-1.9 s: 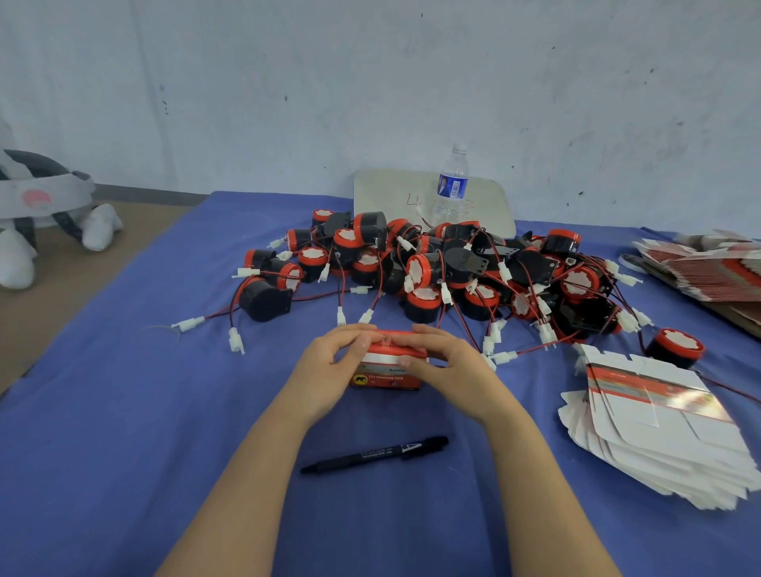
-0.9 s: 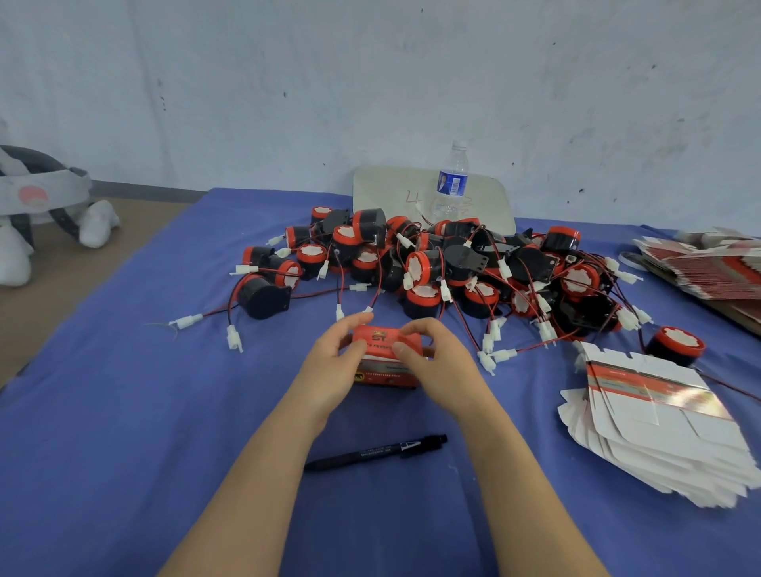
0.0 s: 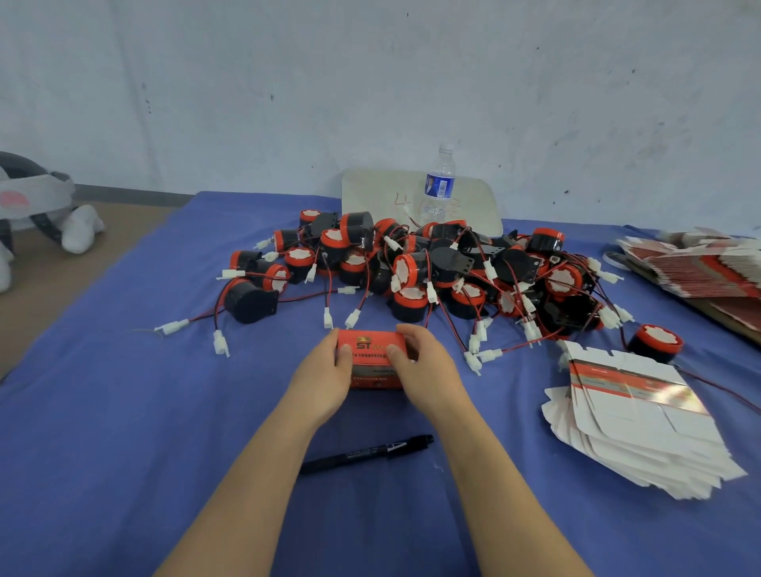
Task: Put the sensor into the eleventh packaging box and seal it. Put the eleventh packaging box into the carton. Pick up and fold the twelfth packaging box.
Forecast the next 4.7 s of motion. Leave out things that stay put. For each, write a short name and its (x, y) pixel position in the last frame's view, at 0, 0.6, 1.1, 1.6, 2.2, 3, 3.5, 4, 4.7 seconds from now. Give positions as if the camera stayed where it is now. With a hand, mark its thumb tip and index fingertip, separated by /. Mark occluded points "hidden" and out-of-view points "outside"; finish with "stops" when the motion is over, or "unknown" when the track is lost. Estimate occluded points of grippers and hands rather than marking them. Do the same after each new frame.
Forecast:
red and white packaging box: (372, 358) outside hidden hidden hidden hidden hidden hidden hidden
red and white packaging box: (636, 399) (636, 399) (636, 399) (639, 392) (619, 382) (432, 283) (372, 333) (367, 326) (366, 315)
left hand: (349, 339)/(353, 326) outside outside (588, 384)/(575, 393) (577, 364)/(560, 361) (430, 296)/(390, 282) (354, 329)/(337, 314) (371, 319)/(338, 307) (380, 322)/(310, 280)
right hand: (391, 342)/(397, 322) outside unknown

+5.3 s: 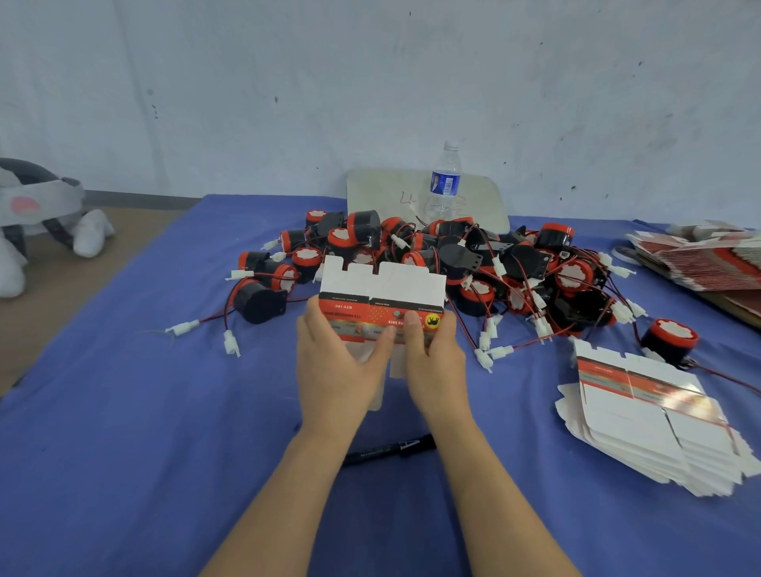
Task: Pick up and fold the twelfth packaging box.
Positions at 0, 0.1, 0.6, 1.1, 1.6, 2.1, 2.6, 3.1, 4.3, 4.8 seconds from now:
red and white packaging box: (380, 312) (373, 308) (374, 305) (356, 320) (356, 317) (387, 305) (382, 317) (389, 332) (409, 326) (407, 332)
left hand: (392, 326)/(328, 287) (400, 324)/(325, 289) (363, 294)/(332, 293) (360, 292)/(301, 274) (367, 300)/(307, 262) (401, 323)/(392, 279) (389, 324)/(356, 268) (384, 320)/(374, 286) (411, 312)/(399, 268) (399, 316)/(388, 285)
right hand: (409, 312)/(416, 312) (408, 314)/(406, 308) (407, 310)/(408, 286) (409, 314)/(400, 316) (410, 328)/(392, 330) (432, 290)/(404, 287) (392, 320)/(419, 267) (401, 324)/(413, 274) (437, 312)/(415, 290) (426, 335)/(417, 283)

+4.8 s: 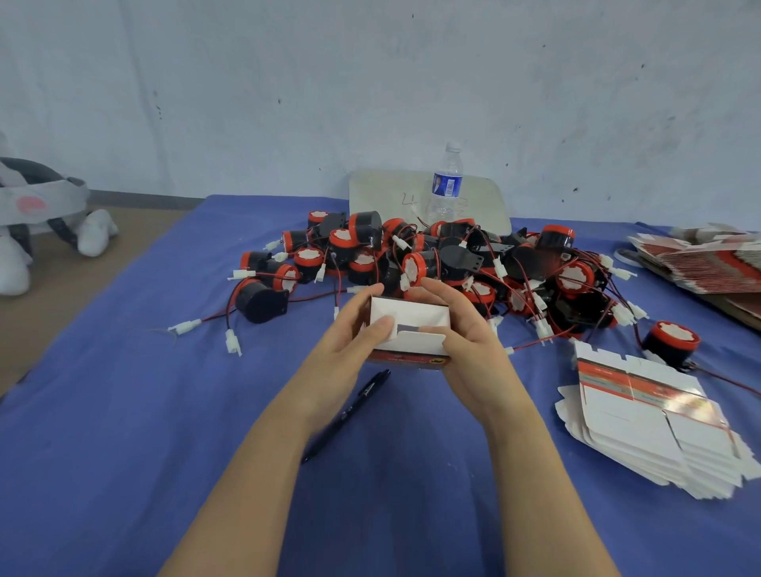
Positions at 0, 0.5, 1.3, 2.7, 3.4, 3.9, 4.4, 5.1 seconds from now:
red and white packaging box: (408, 332) (404, 346) (401, 348) (387, 329) (394, 322) (368, 327) (373, 329) (377, 322)
left hand: (399, 316)/(389, 285) (393, 337)/(393, 306) (387, 342)/(388, 304) (370, 331)/(366, 281) (400, 323)/(409, 323) (362, 308)/(335, 260) (366, 325)/(357, 298) (339, 293)/(331, 279)
right hand: (427, 335)/(418, 283) (409, 349)/(410, 282) (400, 352)/(408, 308) (406, 326)/(410, 288) (409, 331)/(411, 306) (391, 315)/(386, 294) (386, 330)/(396, 290) (400, 309)/(395, 285)

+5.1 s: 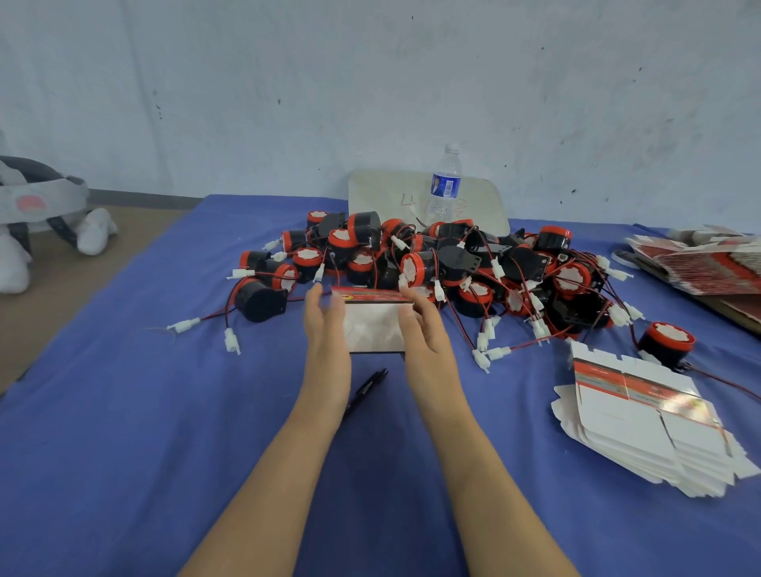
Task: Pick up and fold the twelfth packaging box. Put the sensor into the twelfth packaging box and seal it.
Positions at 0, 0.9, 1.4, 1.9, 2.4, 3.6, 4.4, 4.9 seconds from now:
red and white packaging box: (375, 321) (354, 328) (369, 319) (296, 280) (275, 253) (368, 327) (398, 359) (400, 366)
red and black wired sensor: (417, 267) (417, 267) (417, 267) (417, 267) (417, 267) (431, 333) (387, 337) (392, 353)
black pen: (360, 396) (360, 396) (360, 396) (329, 424) (189, 413) (178, 347) stops
left hand: (338, 292)/(329, 278) (309, 299)/(361, 315) (362, 307)/(310, 295) (242, 276)/(279, 262) (227, 262)/(267, 235) (368, 330)/(350, 326) (391, 352)/(390, 320) (408, 363)/(396, 327)
right hand: (398, 308)/(393, 285) (346, 339)/(374, 373) (339, 366)/(329, 334) (324, 402)/(340, 395) (256, 400)/(242, 389) (408, 337)/(438, 307) (395, 316)/(394, 314) (406, 337)/(383, 330)

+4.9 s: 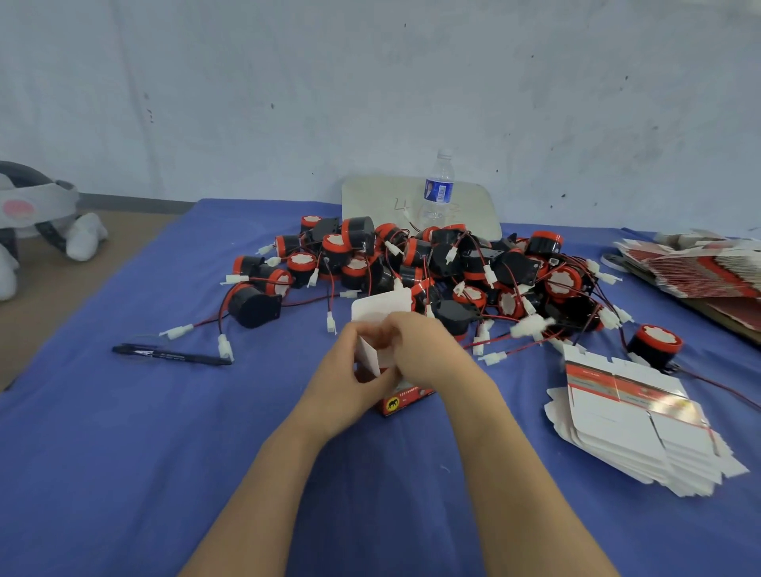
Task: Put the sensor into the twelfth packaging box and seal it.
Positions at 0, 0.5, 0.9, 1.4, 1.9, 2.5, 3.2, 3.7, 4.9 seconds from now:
red and white packaging box: (395, 371) (378, 354) (378, 353) (373, 363) (393, 368) (391, 367) (392, 367) (404, 374) (384, 378)
red and black wired sensor: (386, 358) (369, 357) (373, 356) (374, 361) (375, 365) (398, 367) (388, 368) (401, 370) hidden
left hand: (403, 368)/(390, 332) (378, 356)/(366, 319) (369, 344)/(366, 317) (370, 344)/(376, 328) (385, 353)/(386, 328) (380, 357)/(384, 338) (384, 359)/(390, 321) (369, 351)/(398, 330) (362, 360)/(380, 358)
right hand: (400, 342)/(378, 335) (432, 299)/(425, 289) (426, 333)/(430, 343) (347, 322)/(360, 344) (399, 295)/(400, 289) (411, 333)/(408, 337) (414, 366)/(406, 366) (424, 363)/(441, 333) (399, 375)/(377, 343)

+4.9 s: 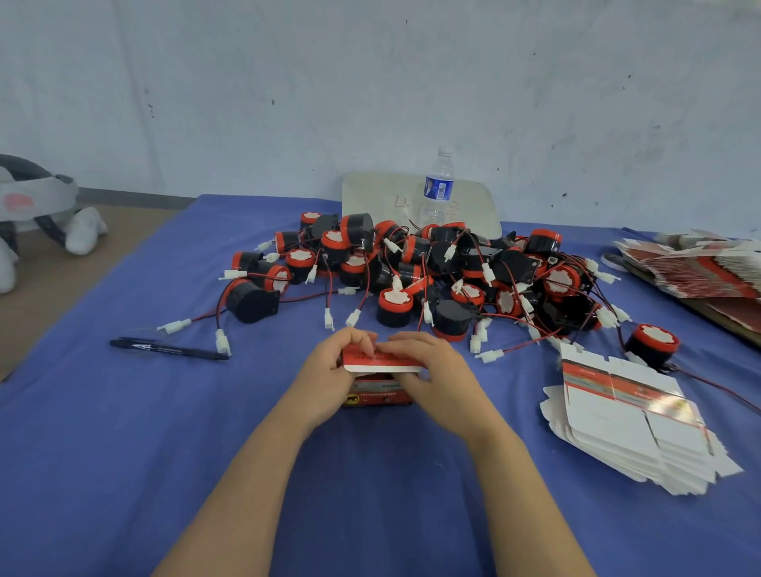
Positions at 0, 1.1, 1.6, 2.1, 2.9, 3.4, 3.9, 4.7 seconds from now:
left hand: (359, 356)/(376, 354) (369, 351)/(385, 340) (372, 362)/(382, 339) (361, 376)/(383, 341) (365, 359)/(382, 347) (371, 369)/(359, 327) (364, 358)/(362, 355) unknown
right hand: (395, 372)/(374, 340) (382, 359)/(372, 345) (381, 372)/(375, 346) (388, 364)/(376, 351) (395, 362)/(380, 351) (397, 373)/(390, 341) (396, 357)/(389, 356) unknown

